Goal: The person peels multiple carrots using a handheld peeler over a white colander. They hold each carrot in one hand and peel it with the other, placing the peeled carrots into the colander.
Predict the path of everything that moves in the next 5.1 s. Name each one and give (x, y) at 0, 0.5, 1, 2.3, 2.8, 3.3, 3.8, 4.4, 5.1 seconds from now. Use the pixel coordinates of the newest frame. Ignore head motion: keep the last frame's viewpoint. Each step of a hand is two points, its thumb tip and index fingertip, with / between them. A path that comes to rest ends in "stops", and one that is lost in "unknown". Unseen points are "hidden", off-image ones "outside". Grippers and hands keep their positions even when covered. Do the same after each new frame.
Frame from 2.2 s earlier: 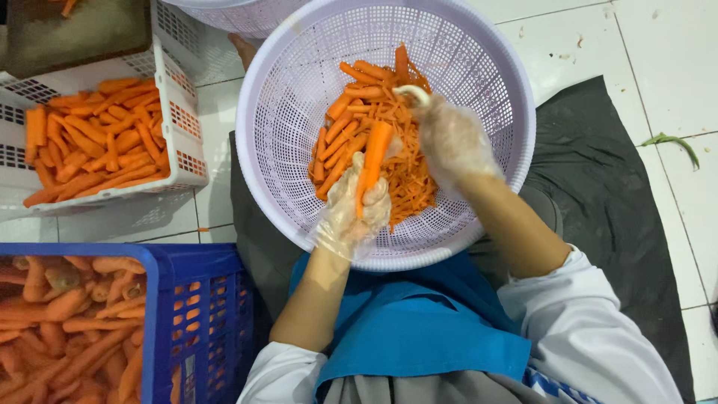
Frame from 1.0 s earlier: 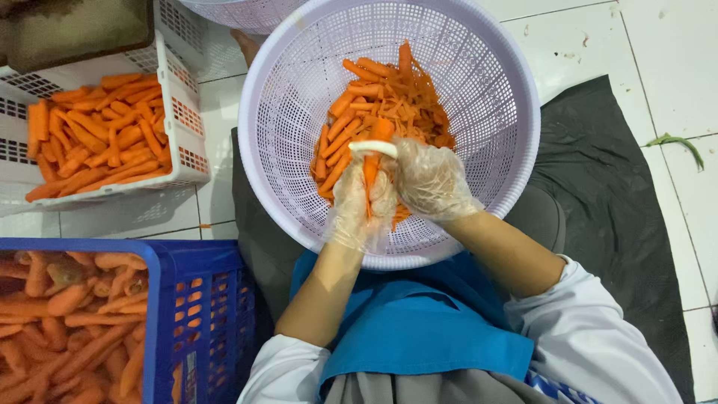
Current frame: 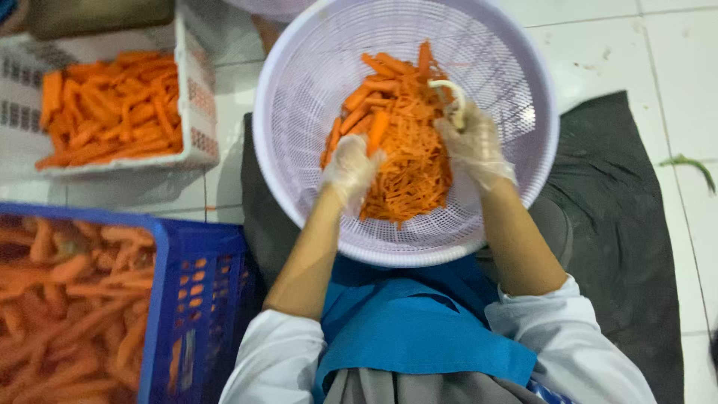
white handheld peeler: (451, 92) (460, 88) (461, 91) (437, 90) (421, 96) (426, 95) (423, 96) (451, 86) (394, 158)
left hand: (380, 146)/(369, 140) (295, 108)/(295, 111) (377, 112)/(381, 116) (374, 157)/(400, 163) (372, 158)/(394, 159) (372, 159)/(400, 159) (375, 154)/(392, 181) (371, 157)/(406, 153) (376, 151)/(394, 157)
right hand: (440, 123)/(441, 114) (445, 120)/(449, 116) (452, 120)/(449, 112) (443, 112)/(445, 125) (438, 115)/(442, 127) (439, 115)/(441, 120) (437, 117)/(446, 130) (452, 107)/(453, 116) (414, 149)/(412, 144)

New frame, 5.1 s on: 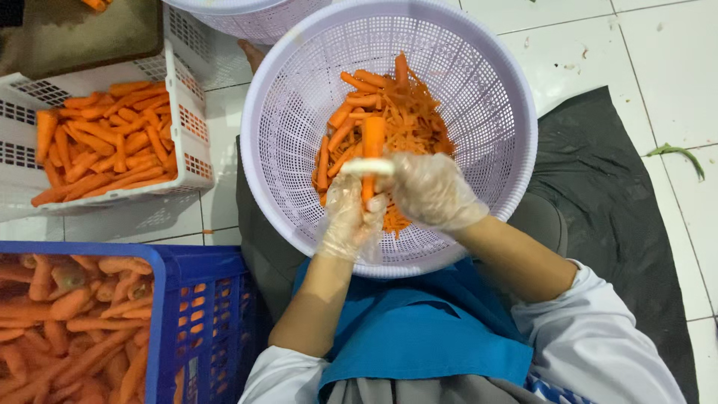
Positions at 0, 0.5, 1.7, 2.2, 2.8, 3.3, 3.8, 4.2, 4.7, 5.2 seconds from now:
white handheld peeler: (371, 167) (379, 152) (451, 99) (386, 158) (400, 119) (394, 122) (391, 131) (379, 166) (411, 112) (420, 92)
long orange carrot: (371, 157) (368, 168) (381, 138) (384, 160) (378, 170) (375, 172) (376, 176) (375, 164) (372, 161) (374, 168)
left hand: (356, 161)/(374, 166) (352, 164)/(371, 172) (335, 140)/(371, 136) (365, 158)/(383, 160) (364, 165)/(389, 175) (357, 169)/(388, 160) (358, 168)/(387, 162) (356, 165)/(377, 164) (356, 161)/(379, 151) (352, 167)/(376, 163)
right hand: (389, 156)/(387, 152) (393, 157)/(395, 141) (411, 120)/(409, 133) (402, 154)/(402, 150) (418, 131)/(396, 127) (412, 127)/(392, 113) (403, 134)/(408, 138) (397, 160)/(398, 150) (423, 132)/(419, 134) (427, 114)/(419, 132)

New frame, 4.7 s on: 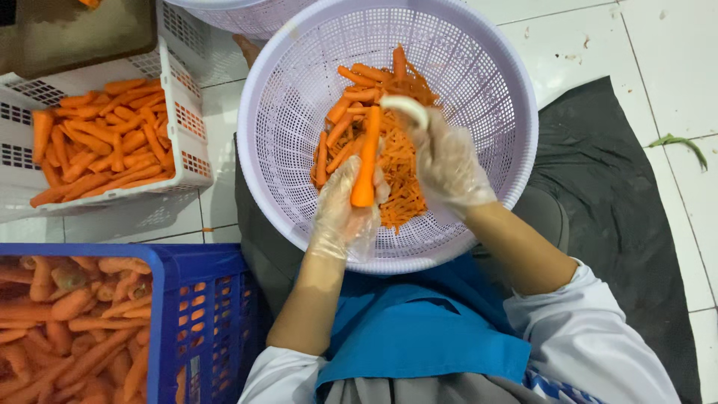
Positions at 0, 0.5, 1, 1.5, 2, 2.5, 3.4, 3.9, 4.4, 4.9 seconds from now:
white handheld peeler: (408, 107) (418, 87) (418, 91) (426, 99) (426, 96) (428, 91) (402, 125) (426, 90) (413, 92) (387, 111)
long orange carrot: (368, 157) (371, 164) (367, 165) (295, 138) (108, 114) stops
thick tapered orange carrot: hidden hidden hidden hidden hidden hidden (375, 148) (379, 157) (375, 157) (368, 161)
left hand: (353, 157)/(376, 147) (349, 164)/(373, 159) (342, 163)/(377, 146) (289, 128)/(304, 124) (311, 82)/(312, 83) (352, 118)/(339, 130) (358, 150)/(373, 136) (352, 159)/(376, 147) (343, 158)/(376, 153) (347, 156)/(370, 167)
right hand: (420, 128)/(417, 129) (425, 109)/(417, 127) (421, 110)/(411, 124) (425, 117)/(428, 130) (424, 118)/(421, 114) (422, 114)/(420, 117) (412, 142)/(401, 135) (430, 110)/(441, 120) (424, 118)/(439, 111) (403, 126)/(413, 120)

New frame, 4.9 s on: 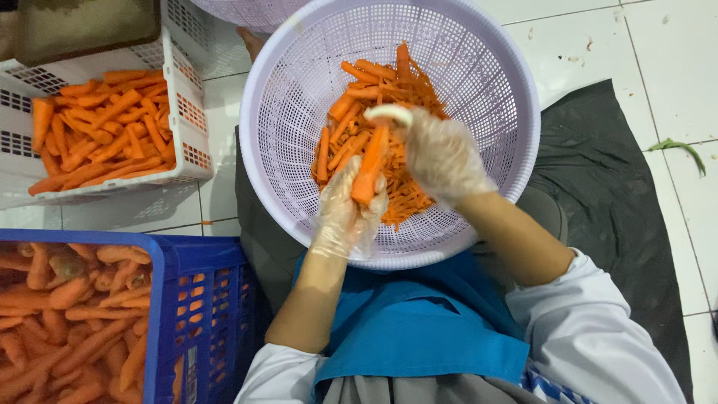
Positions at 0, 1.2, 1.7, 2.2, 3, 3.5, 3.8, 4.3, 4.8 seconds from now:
white handheld peeler: (392, 112) (390, 103) (383, 121) (370, 155) (408, 91) (415, 85) (449, 107) (377, 161) (378, 163)
thick tapered orange carrot: (371, 162) (370, 163) (366, 168) (367, 167) (364, 162) (376, 174) (376, 121) (379, 152) (375, 156)
left hand: (350, 156)/(373, 168) (350, 160)/(368, 164) (347, 159)/(368, 159) (355, 161)/(376, 157) (340, 158)/(357, 154) (357, 162)/(378, 159) (322, 127)/(360, 116) (356, 156)/(374, 155) (355, 159)/(384, 168)
right hand: (407, 128)/(417, 121) (402, 118)/(417, 129) (403, 138)/(406, 134) (381, 159)/(390, 158) (412, 114)/(425, 123) (410, 105)/(401, 118) (407, 134)/(408, 138) (391, 159)/(393, 150) (388, 166)/(394, 153)

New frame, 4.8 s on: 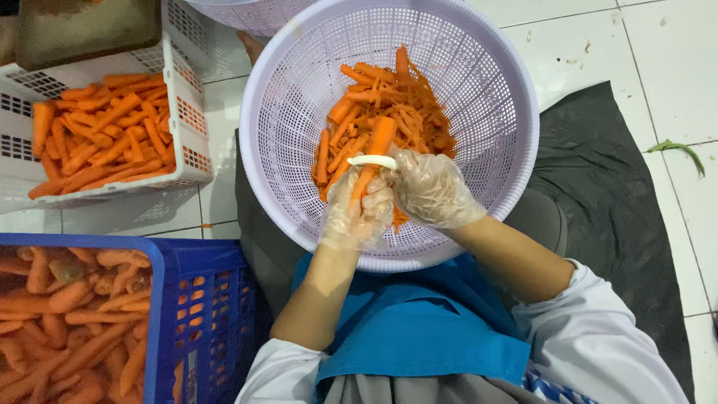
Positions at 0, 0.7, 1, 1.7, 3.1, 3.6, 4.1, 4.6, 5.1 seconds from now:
white handheld peeler: (376, 162) (376, 153) (421, 86) (371, 156) (433, 83) (392, 116) (374, 160) (430, 82) (454, 74)
thick tapered orange carrot: (374, 155) (374, 159) (374, 158) (371, 161) (380, 169) (373, 165) (374, 157) (389, 115) (397, 111)
left hand: (353, 158)/(382, 167) (354, 155)/(379, 169) (347, 161)/(378, 158) (352, 155)/(377, 157) (360, 155)/(387, 186) (355, 147)/(380, 187) (356, 162)/(377, 151) (351, 128)/(352, 126) (406, 127)/(389, 126)
right hand: (386, 165)/(392, 152) (386, 156)/(398, 149) (422, 93)/(420, 94) (382, 157)/(390, 150) (438, 101)/(427, 115) (401, 124)/(407, 128) (388, 157)/(395, 150) (431, 91)/(419, 103) (451, 82)/(438, 97)

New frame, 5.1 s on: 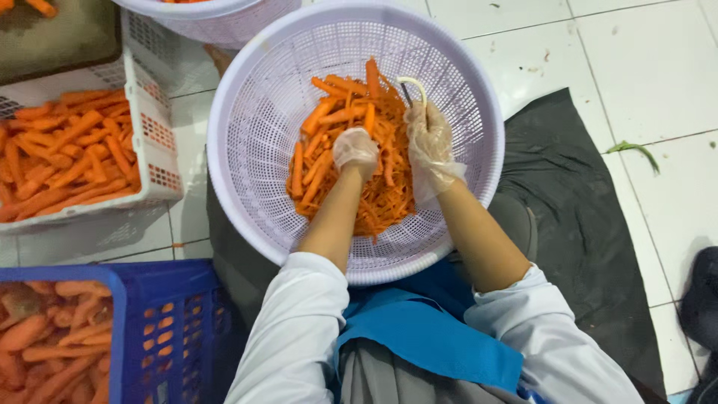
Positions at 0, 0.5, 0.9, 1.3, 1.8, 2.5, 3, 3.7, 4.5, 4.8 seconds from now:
white handheld peeler: (417, 90) (383, 122) (386, 116) (388, 110) (367, 121) (353, 160) (338, 187) (370, 113) (345, 162) (379, 114)
thick tapered orange carrot: (369, 126) (355, 167) (353, 188) (352, 186) (350, 190) (345, 198) (341, 182) (350, 169) (338, 176) (348, 181)
left hand: (379, 140)/(363, 141) (349, 132)/(359, 125) (335, 172)/(354, 159) (343, 173)/(352, 175) (335, 174)/(354, 191) (326, 174)/(349, 170) (320, 173)/(345, 177) (339, 177)/(358, 191) (321, 180)/(347, 200) (327, 187)/(355, 208)
right hand: (415, 98)/(404, 112) (361, 158)/(364, 159) (389, 138)/(383, 138) (373, 133)/(370, 135) (386, 139)/(404, 143) (371, 156)/(362, 151) (354, 191)/(360, 181) (389, 127)/(411, 135) (360, 168)/(366, 166) (402, 139)/(406, 127)

